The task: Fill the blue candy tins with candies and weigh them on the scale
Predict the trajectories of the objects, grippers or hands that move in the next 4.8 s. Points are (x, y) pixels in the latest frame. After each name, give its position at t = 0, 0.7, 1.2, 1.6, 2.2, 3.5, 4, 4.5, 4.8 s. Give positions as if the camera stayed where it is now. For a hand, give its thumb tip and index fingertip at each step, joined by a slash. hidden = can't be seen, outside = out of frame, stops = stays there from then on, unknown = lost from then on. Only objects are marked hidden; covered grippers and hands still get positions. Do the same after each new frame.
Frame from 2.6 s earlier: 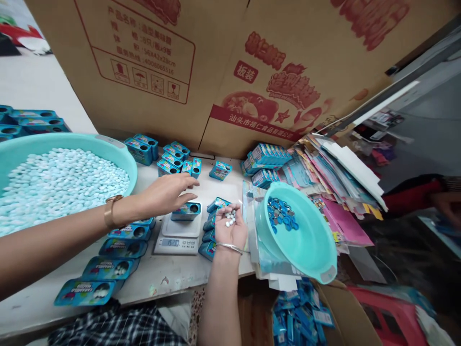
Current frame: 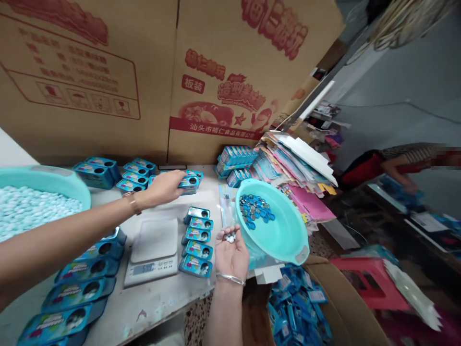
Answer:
blue candy tin: (198, 214) (198, 213) (160, 225) stops
handful of white candies: (230, 236) (234, 245) (211, 239) (202, 229) (195, 224) (221, 243) hidden hidden hidden
left hand: (185, 188)/(185, 180) (188, 215)/(200, 211) (143, 235)/(159, 209) (116, 224)/(118, 186) (153, 232)/(161, 203) (123, 232)/(128, 201) (148, 233)/(155, 206) (128, 236)/(136, 208) (135, 238)/(143, 209)
right hand: (237, 227)/(237, 227) (241, 235)/(243, 235) (217, 228)/(218, 229) (208, 221)/(209, 219) (201, 217)/(203, 213) (228, 232)/(228, 232) (189, 192)/(185, 195) unknown

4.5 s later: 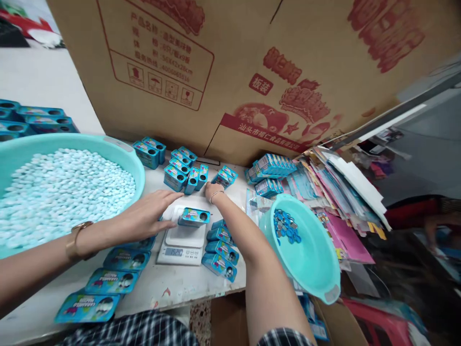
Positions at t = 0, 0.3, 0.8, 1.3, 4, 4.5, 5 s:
blue candy tin: (194, 217) (194, 217) (207, 210) (219, 188) stops
blue candy tin: (219, 226) (219, 226) (219, 226) (219, 226) (219, 226) (195, 217) (217, 194)
handful of white candies: hidden hidden hidden hidden (183, 203) (238, 237) (266, 247)
left hand: (175, 222)/(184, 196) (179, 225)/(190, 199) (207, 215)/(209, 208) (238, 211)/(244, 197) unknown

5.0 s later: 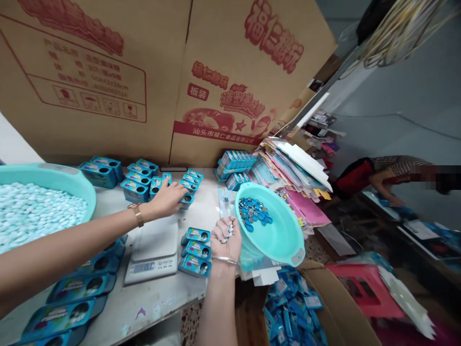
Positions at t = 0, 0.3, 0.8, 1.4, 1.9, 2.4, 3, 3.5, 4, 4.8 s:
blue candy tin: (197, 235) (197, 235) (202, 230) (158, 228) (158, 228) (159, 228) (162, 219) (171, 209) (173, 212) (163, 217)
handful of white candies: (227, 233) (241, 241) (240, 250) (217, 239) (205, 226) (192, 215) (193, 222) (181, 220) (183, 222) (198, 224)
left hand: (181, 202)/(186, 198) (200, 215)/(204, 200) (205, 235)/(204, 225) (155, 235)/(144, 195) (97, 235)/(97, 202) (156, 238)/(164, 212) (153, 223)/(163, 217) (160, 207)/(168, 209) (159, 211)/(167, 213) (158, 222)/(164, 213)
right hand: (234, 217)/(232, 221) (246, 226)/(245, 230) (248, 232)/(248, 238) (225, 223)/(223, 224) (209, 211)/(208, 212) (199, 199)/(196, 203) (202, 212)/(200, 211) (191, 209)/(190, 208) (192, 209)/(190, 209) (206, 212)/(205, 213)

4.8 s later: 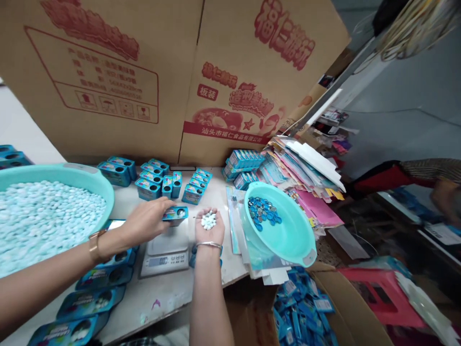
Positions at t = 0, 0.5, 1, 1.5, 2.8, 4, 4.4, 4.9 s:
blue candy tin: (176, 213) (166, 224) (166, 224) hidden (172, 225) (199, 202) stops
blue candy tin: (194, 250) (194, 250) (194, 250) (194, 250) (194, 250) (216, 244) (193, 217) (166, 221)
handful of white candies: (208, 221) (219, 226) (218, 226) (202, 219) (236, 234) (250, 247) (247, 246) (222, 234)
left hand: (171, 218)/(176, 210) (154, 216)/(142, 175) (156, 228)/(157, 194) (190, 222)/(195, 220) (176, 227)/(179, 190) (223, 252)/(224, 232) (196, 227)/(199, 216) (126, 216)/(107, 171)
right hand: (216, 210)/(216, 211) (225, 211)/(225, 214) (223, 210)/(223, 213) (211, 204)/(208, 207) (242, 219)/(244, 222) (257, 229)/(258, 234) (254, 229)/(256, 234) (229, 217)/(228, 221)

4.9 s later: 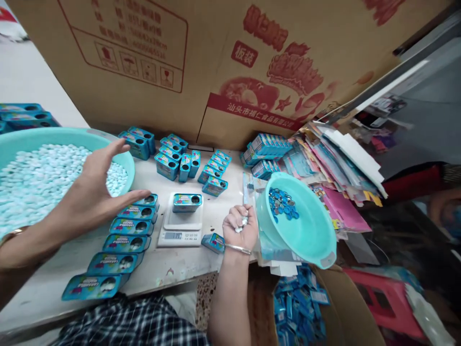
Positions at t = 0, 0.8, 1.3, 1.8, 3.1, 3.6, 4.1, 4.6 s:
blue candy tin: (187, 202) (185, 200) (188, 200) (190, 200) (224, 197) stops
blue candy tin: (214, 243) (214, 243) (214, 243) (214, 243) (191, 204) (185, 200) (184, 200) (201, 198)
handful of white candies: (241, 223) (221, 200) (215, 199) (246, 211) (255, 231) (231, 210) (222, 199) (220, 210)
left hand: (148, 192)/(128, 139) (183, 208)/(191, 181) (209, 197)/(211, 199) (196, 204)/(201, 189) (192, 209)/(195, 190) (141, 188)/(128, 149) (183, 207)/(191, 180) (190, 200)/(202, 192)
right hand: (251, 206)/(250, 210) (229, 186)/(226, 190) (224, 184)/(221, 188) (259, 200)/(259, 206) (266, 216)/(268, 222) (240, 194)/(237, 197) (231, 182)/(228, 186) (230, 199)/(227, 200)

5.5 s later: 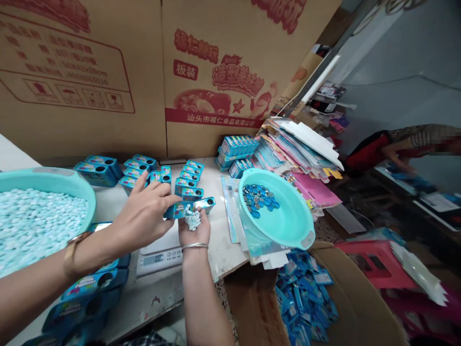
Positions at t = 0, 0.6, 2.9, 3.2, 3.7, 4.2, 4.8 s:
blue candy tin: (179, 210) (160, 224) (186, 221) stops
blue candy tin: (155, 178) (155, 178) (153, 190) (162, 200) (166, 223) (166, 223) (171, 217)
handful of white candies: (192, 219) (215, 226) (227, 231) (230, 231) (228, 233) (217, 223) (188, 211)
left hand: (170, 214)/(181, 207) (162, 231)/(158, 203) (150, 189)/(160, 191) (155, 194)/(160, 202) (164, 215)/(160, 172) (127, 220)/(130, 193) (172, 222)/(175, 208)
right hand: (201, 204)/(197, 209) (220, 210)/(220, 215) (232, 215)/(234, 219) (236, 214)/(238, 219) (234, 215)/(236, 221) (222, 207)/(221, 211) (197, 190)/(193, 199)

